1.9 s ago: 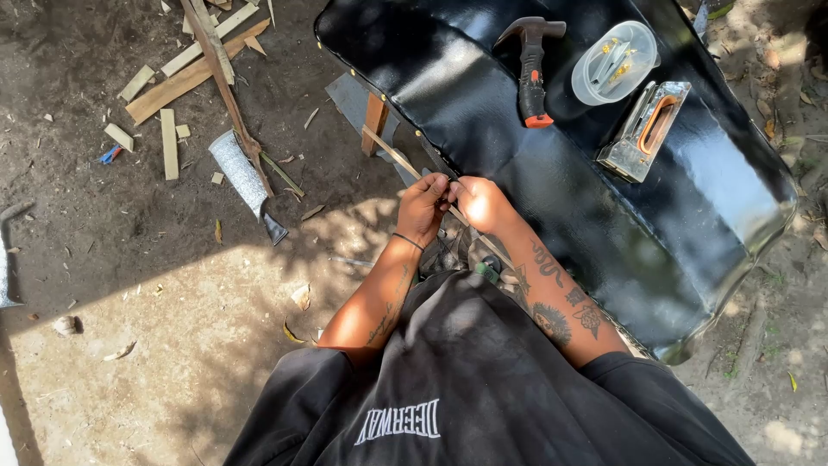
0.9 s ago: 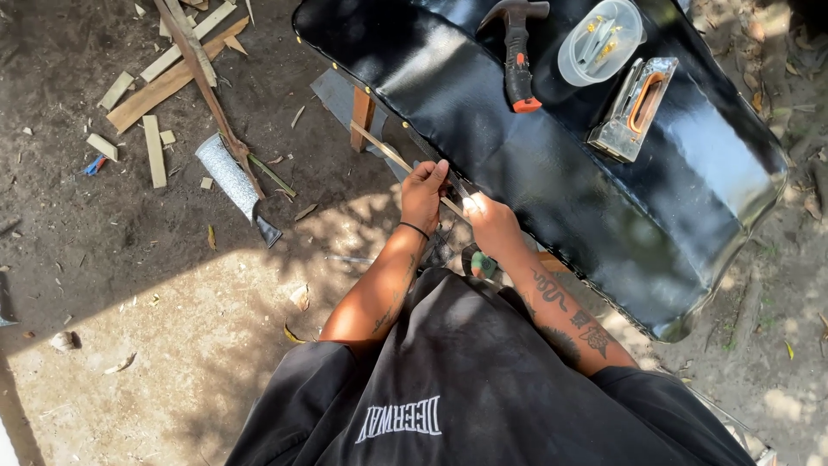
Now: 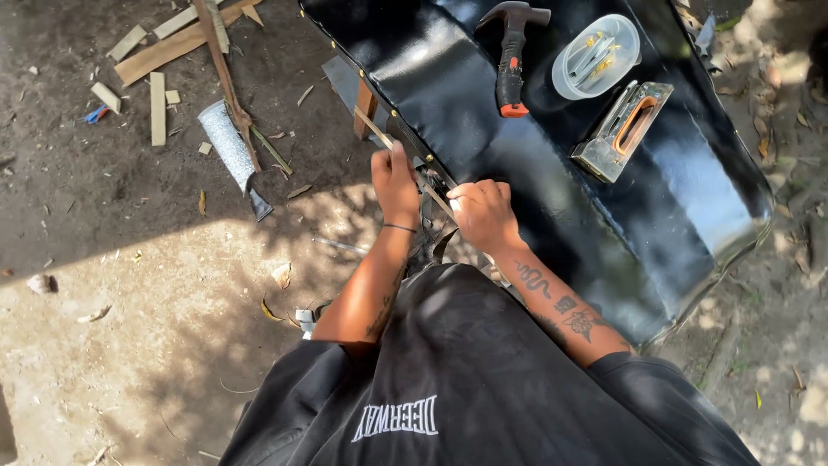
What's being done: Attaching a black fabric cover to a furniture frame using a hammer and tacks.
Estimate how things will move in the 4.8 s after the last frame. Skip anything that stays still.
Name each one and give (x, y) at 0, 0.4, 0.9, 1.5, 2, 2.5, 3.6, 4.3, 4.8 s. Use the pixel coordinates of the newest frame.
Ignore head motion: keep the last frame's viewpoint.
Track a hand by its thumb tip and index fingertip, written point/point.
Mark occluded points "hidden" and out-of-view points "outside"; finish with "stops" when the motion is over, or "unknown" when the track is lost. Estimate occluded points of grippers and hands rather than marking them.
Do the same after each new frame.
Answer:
claw hammer with black and orange handle: (512, 57) (521, 52) (468, 107) (419, 197) (410, 202) (419, 199) (418, 194) (421, 203) (463, 72)
long black fabric trim strip: (442, 179) (455, 187) (458, 204) (448, 185) (449, 176) (449, 175) (452, 174) (451, 175) (461, 199)
left hand: (394, 146)/(404, 162) (529, 73)/(487, 97) (474, 149)/(478, 142) (438, 209)/(425, 216) (423, 220)/(421, 230) (440, 209)/(431, 219) (450, 201)/(427, 182) (441, 218)/(436, 227) (471, 89)/(471, 98)

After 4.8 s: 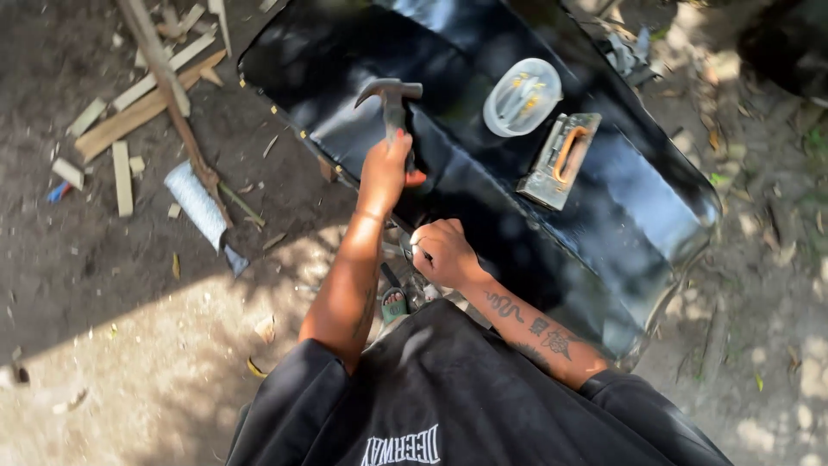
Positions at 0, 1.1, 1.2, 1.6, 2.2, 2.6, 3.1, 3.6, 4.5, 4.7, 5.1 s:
claw hammer with black and orange handle: (395, 123) (423, 113) (423, 113) (423, 113) (423, 113) (423, 113) (423, 113) (430, 114) (412, 273) (393, 326) (401, 320)
long black fabric trim strip: (411, 242) (410, 231) (412, 231) (414, 234) (415, 236) (425, 247) (436, 256) stops
left hand: (405, 137)/(409, 144) (358, 248)/(368, 240) (380, 247)/(388, 235) (410, 239)/(412, 239) (414, 235)/(412, 237) (421, 233)/(418, 242) (390, 225)/(397, 240) (449, 108)/(420, 129) (431, 288)/(429, 297) (427, 292)/(432, 295) (428, 294)/(437, 303)
right hand: (415, 245)/(434, 259) (424, 249)/(423, 261) (424, 250)/(423, 260) (427, 250)/(424, 264) (426, 256)/(426, 268) (432, 261)/(431, 273) (455, 270)/(451, 290) stops

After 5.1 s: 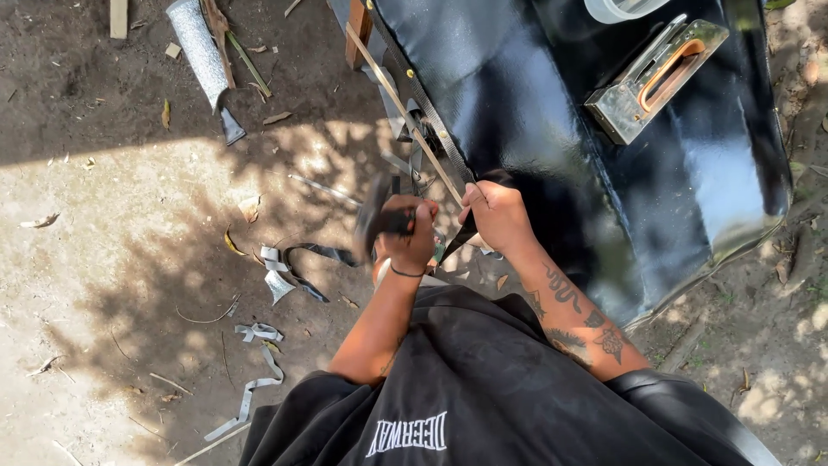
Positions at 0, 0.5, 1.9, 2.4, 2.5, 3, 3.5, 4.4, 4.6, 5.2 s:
claw hammer with black and orange handle: (389, 221) (401, 224) (417, 172) (314, 253) (266, 264) (279, 190) (549, 210) (645, 194) stops
long black fabric trim strip: (455, 159) (457, 159) (457, 162) (464, 177) (467, 194) (471, 311) (590, 350) (468, 215) (432, 185) (450, 146)
left hand: (429, 201)/(436, 213) (434, 204)/(437, 221) (435, 192)/(427, 200) (336, 268)/(334, 258) (286, 269)/(284, 277) (305, 229)/(303, 210) (556, 240)/(533, 229) (457, 173)/(443, 193) (435, 202)/(424, 215) (438, 205)/(440, 207)
right hand: (468, 186)/(460, 205) (468, 184)/(459, 202) (465, 188)/(462, 206) (463, 205)/(467, 195) (470, 242)/(470, 256) outside outside (502, 256)/(491, 238) (447, 172)/(438, 169) (458, 146)/(441, 161)

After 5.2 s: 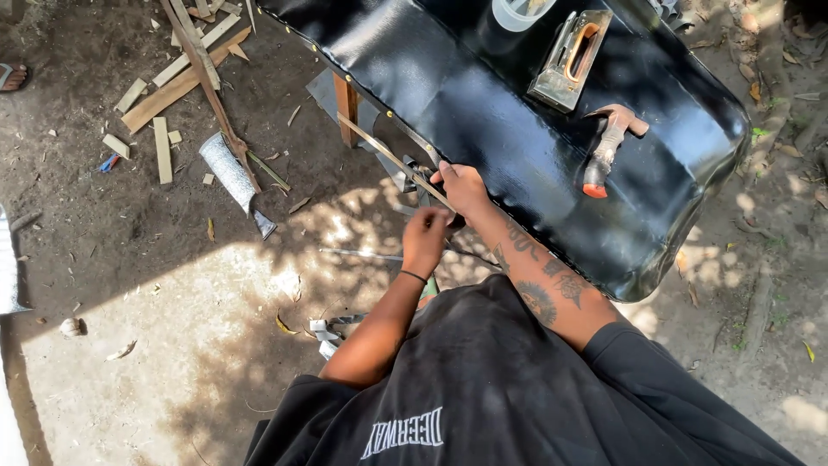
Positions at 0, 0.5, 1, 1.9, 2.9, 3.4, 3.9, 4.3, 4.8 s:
claw hammer with black and orange handle: (607, 148) (607, 148) (607, 148) (607, 148) (607, 148) (607, 148) (607, 148) (607, 148) (631, 171)
long black fabric trim strip: (437, 164) (441, 167) (450, 172) (451, 174) (456, 183) (479, 209) (478, 202) stops
left hand: (442, 212)/(446, 214) (399, 221)/(402, 215) (421, 193)/(431, 195) (451, 185)/(451, 183) (461, 185)/(459, 186) (463, 185)/(457, 194) (461, 183)/(457, 191) (596, 167)/(560, 168) (648, 202)/(652, 199)
right hand: (443, 162)/(435, 179) (450, 176)/(440, 192) (458, 180)/(456, 198) (460, 183)/(464, 207) (459, 189)/(470, 210) (495, 229)/(495, 247) (492, 226)/(509, 233) (500, 224)/(514, 231) (502, 224)/(512, 232)

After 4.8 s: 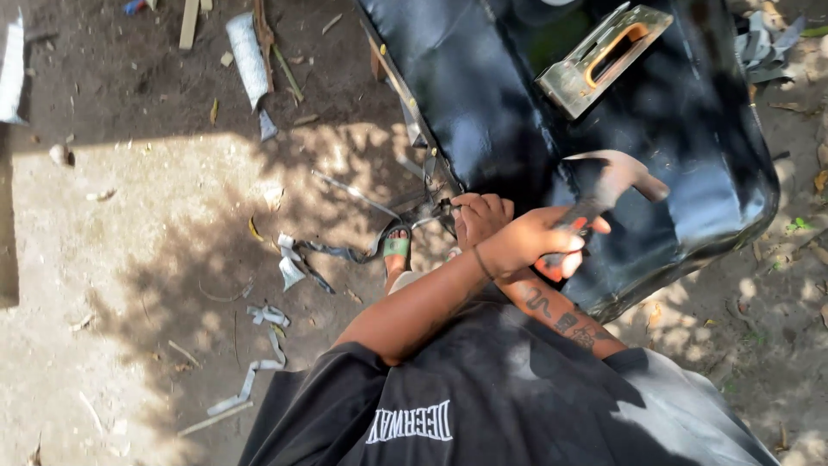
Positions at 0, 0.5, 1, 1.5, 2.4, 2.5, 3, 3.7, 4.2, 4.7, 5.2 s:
claw hammer with black and orange handle: (593, 207) (403, 187) (421, 190) (426, 188) (400, 197) (389, 201) (447, 183) (585, 188) stops
long black fabric trim strip: (448, 181) (447, 178) (448, 179) (447, 181) (449, 176) (449, 176) (428, 144) (449, 183) (453, 188) (464, 212) (465, 216)
left hand: (586, 247)/(595, 245) (423, 195)/(416, 203) (437, 205)/(429, 212) (439, 205)/(425, 203) (416, 202)/(415, 213) (408, 200)/(410, 205) (463, 208)/(450, 211) (385, 172)/(386, 162) (370, 189)/(383, 198) (447, 202)/(448, 197) (459, 204)/(458, 208)
right hand: (460, 212)/(468, 224) (458, 212)/(468, 227) (459, 210)/(467, 224) (458, 211)/(464, 226) (457, 212)/(465, 226) (456, 213)/(465, 226) (455, 225)/(466, 224) (453, 218)/(455, 228) (462, 225)/(456, 231) (473, 227)/(464, 245) (472, 230)/(465, 248)

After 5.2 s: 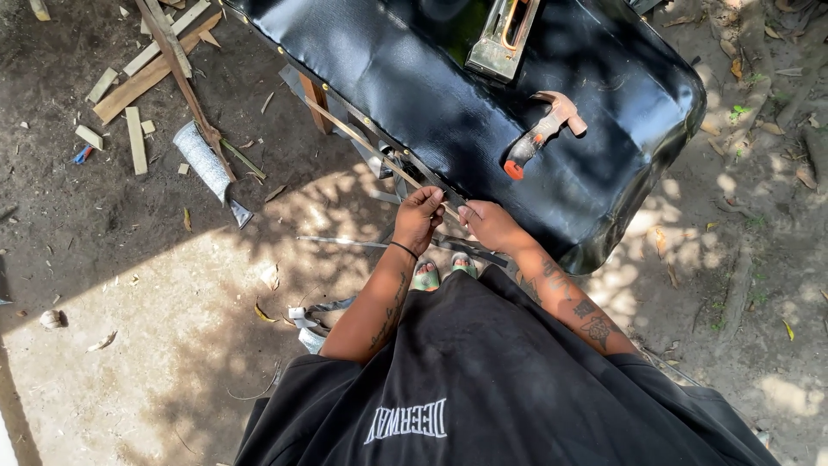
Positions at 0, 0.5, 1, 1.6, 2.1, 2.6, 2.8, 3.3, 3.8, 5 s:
claw hammer with black and orange handle: (540, 132) (540, 132) (540, 132) (540, 132) (540, 132) (549, 157) (462, 207) (439, 224) stops
long black fabric trim strip: (452, 198) (453, 201) (457, 202) (471, 214) (488, 232) (475, 212) (484, 219) (475, 209) stops
left hand: (442, 191)/(442, 194) (445, 188)/(441, 194) (447, 190)/(445, 197) (449, 187)/(449, 197) (505, 132)/(497, 124) (570, 170)/(566, 173) (495, 220)/(483, 212) (458, 231)/(455, 242) (457, 231)/(467, 246) (463, 228)/(445, 226)
right hand: (463, 207)/(463, 227) (461, 208)/(462, 226) (465, 209)/(466, 229) (492, 223)/(489, 246) (496, 225)/(493, 246) (491, 233)/(495, 244) (499, 239)/(501, 246) (496, 228)/(498, 248) stops

